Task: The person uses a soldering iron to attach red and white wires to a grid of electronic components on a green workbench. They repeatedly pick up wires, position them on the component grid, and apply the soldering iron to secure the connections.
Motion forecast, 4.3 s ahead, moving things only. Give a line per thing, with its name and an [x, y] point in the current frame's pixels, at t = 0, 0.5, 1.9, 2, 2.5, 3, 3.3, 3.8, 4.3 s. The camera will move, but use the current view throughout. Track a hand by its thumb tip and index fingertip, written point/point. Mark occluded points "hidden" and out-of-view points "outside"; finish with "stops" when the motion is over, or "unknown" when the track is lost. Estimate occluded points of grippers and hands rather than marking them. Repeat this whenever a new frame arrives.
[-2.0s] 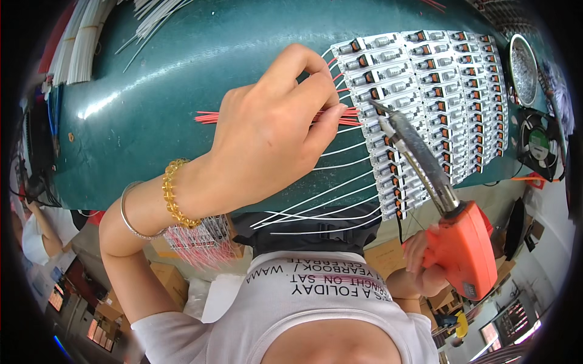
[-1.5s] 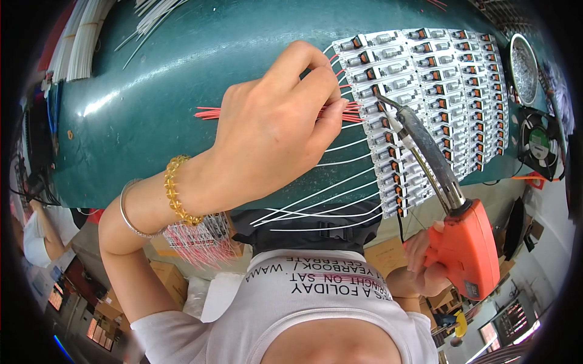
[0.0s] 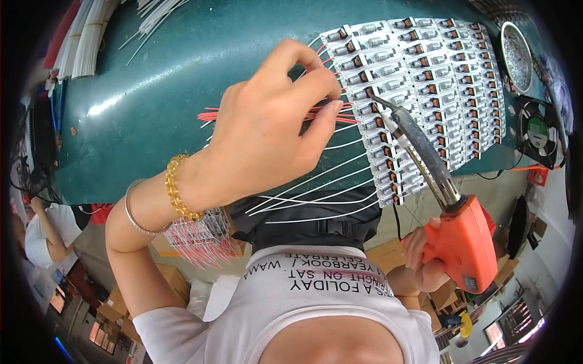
orange soldering gun: [459, 222] [445, 228] [442, 237] [439, 235] [446, 240] [442, 241] [445, 245] [451, 250] [438, 248]
bunch of red wires: [273, 114] [281, 133] [291, 150] [290, 149] [291, 149] [297, 162] [296, 162] [304, 168] [301, 171]
left hand: [328, 105]/[322, 102] [329, 123]/[328, 121] [331, 138]/[328, 143] [329, 137]/[326, 142] [331, 135]/[327, 139] [337, 147]/[336, 150] [337, 146]/[335, 149] [337, 158]/[340, 156] [349, 160]/[345, 162]
right hand: [432, 274]/[434, 210] [414, 258]/[405, 253] [413, 263]/[402, 262] [406, 260]/[399, 260] [422, 275]/[406, 266] [416, 268]/[403, 258] [416, 279]/[404, 268] [427, 293]/[429, 233] [412, 279]/[404, 268]

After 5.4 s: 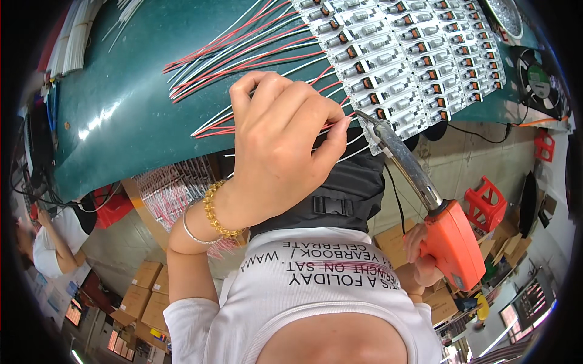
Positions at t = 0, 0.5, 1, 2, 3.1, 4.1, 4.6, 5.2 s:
orange soldering gun: [446, 223] [463, 221] [483, 190] [482, 198] [439, 238] [444, 239] [451, 243] [446, 251]
bunch of red wires: hidden hidden hidden outside [288, 162] [303, 172] [302, 174] [306, 184]
left hand: [331, 121]/[331, 122] [327, 122]/[330, 121] outside outside [305, 151]/[299, 153] [320, 156]/[318, 160] [319, 156]/[317, 159] [325, 174]/[323, 173]
right hand: [419, 248]/[413, 242] [437, 268]/[433, 216] [462, 234]/[456, 179] [460, 240]/[454, 187] [404, 268]/[411, 258] [417, 259]/[411, 255] [428, 273]/[414, 251] [411, 287]/[421, 241]

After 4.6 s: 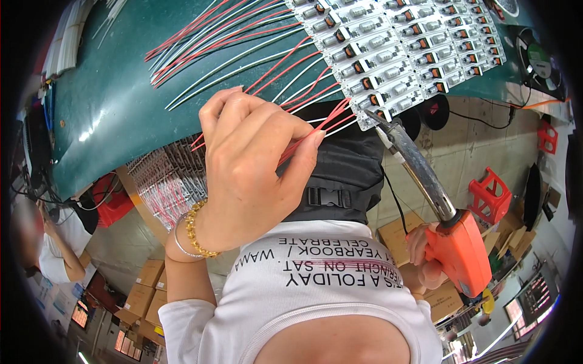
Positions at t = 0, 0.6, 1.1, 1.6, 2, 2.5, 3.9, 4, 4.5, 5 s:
orange soldering gun: [455, 232] [450, 241] [450, 242] [511, 204] [511, 54] [484, 66] [476, 87] [475, 92] [483, 88] [488, 105]
bunch of red wires: [287, 155] [291, 166] [289, 167] [225, 117] outside outside outside outside outside outside
left hand: [305, 136]/[301, 138] [312, 155]/[310, 153] [312, 154]/[310, 152] [264, 96]/[256, 77] outside outside outside outside outside outside
right hand: [431, 264]/[416, 242] [414, 280]/[424, 230] [413, 267]/[427, 229] [477, 257]/[488, 176] [522, 114]/[478, 70] [490, 122]/[454, 95] [470, 145]/[452, 111] [464, 155]/[454, 114] [482, 147]/[453, 102] [486, 160]/[452, 110]

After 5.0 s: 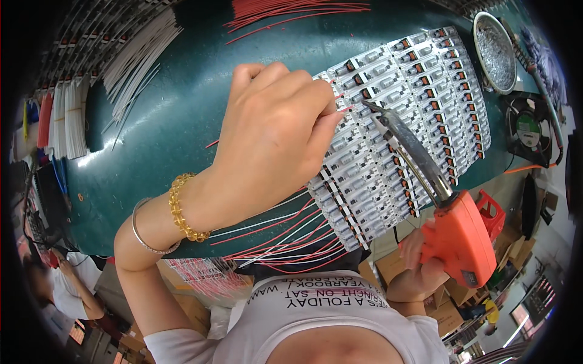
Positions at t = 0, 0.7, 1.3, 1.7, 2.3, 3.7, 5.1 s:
orange soldering gun: [455, 216] [451, 214] [450, 193] [447, 197] [472, 208] [449, 216] [469, 217]
left hand: [327, 115]/[321, 119] [326, 114]/[323, 119] [329, 96]/[321, 96] [327, 95]/[319, 95] [326, 27]/[330, 15] [334, 128]/[325, 131] [339, 127]/[331, 134]
right hand: [435, 271]/[427, 211] [431, 267]/[428, 210] [435, 260]/[427, 206] [420, 260]/[426, 209] [451, 258]/[442, 201] [432, 269]/[425, 215] [454, 252]/[448, 209]

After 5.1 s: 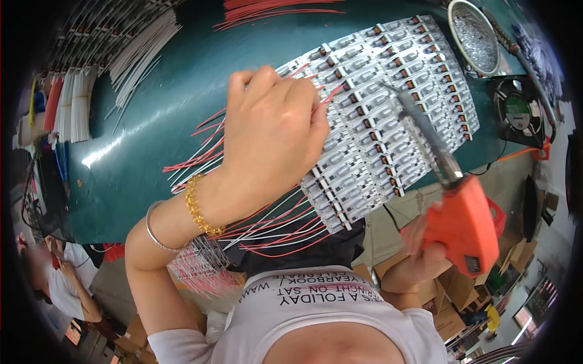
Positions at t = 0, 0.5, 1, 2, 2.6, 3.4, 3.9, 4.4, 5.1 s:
orange soldering gun: [462, 202] [515, 178] [441, 211] [438, 224] [438, 225] [432, 221] [432, 229] [432, 232] [445, 219]
bunch of red wires: [278, 132] [278, 124] [280, 139] [284, 157] [283, 159] [277, 157] [281, 157] [281, 158] [279, 148]
left hand: [317, 108]/[309, 114] [308, 121]/[299, 122] [316, 123]/[305, 130] [319, 140]/[315, 138] [319, 139]/[314, 138] [316, 138]/[313, 136] [326, 143]/[328, 141] [324, 143]/[327, 142] [292, 6]/[294, 1]
right hand: [448, 239]/[440, 197] [496, 211]/[487, 173] [430, 255]/[414, 211] [419, 269]/[414, 220] [422, 265]/[411, 221] [410, 269]/[412, 218] [415, 274]/[405, 261] [412, 273]/[400, 267] [426, 260]/[424, 214]

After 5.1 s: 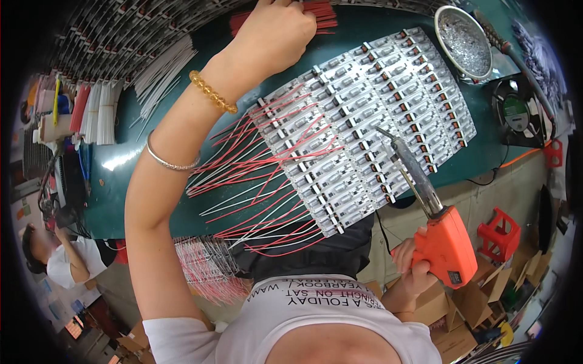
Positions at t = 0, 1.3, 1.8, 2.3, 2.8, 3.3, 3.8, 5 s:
orange soldering gun: [443, 227] [434, 246] [438, 251] [442, 251] [430, 256] [436, 258] [434, 263] [435, 269]
bunch of red wires: hidden [291, 184] [291, 185] [300, 184] [312, 190] [311, 191] [317, 198] [320, 215]
left hand: [292, 31]/[293, 26] [310, 171]/[302, 176] [310, 171]/[299, 176] [320, 176]/[315, 175] [331, 178]/[321, 186] [331, 180]/[322, 184] [334, 188]/[330, 191] [340, 201]/[334, 205]
right hand: [422, 267]/[422, 222] [415, 283]/[402, 270] [412, 288]/[399, 279] [419, 292]/[416, 238] [404, 291]/[400, 279] [414, 296]/[402, 284] [415, 296]/[401, 288] [413, 306]/[416, 263]

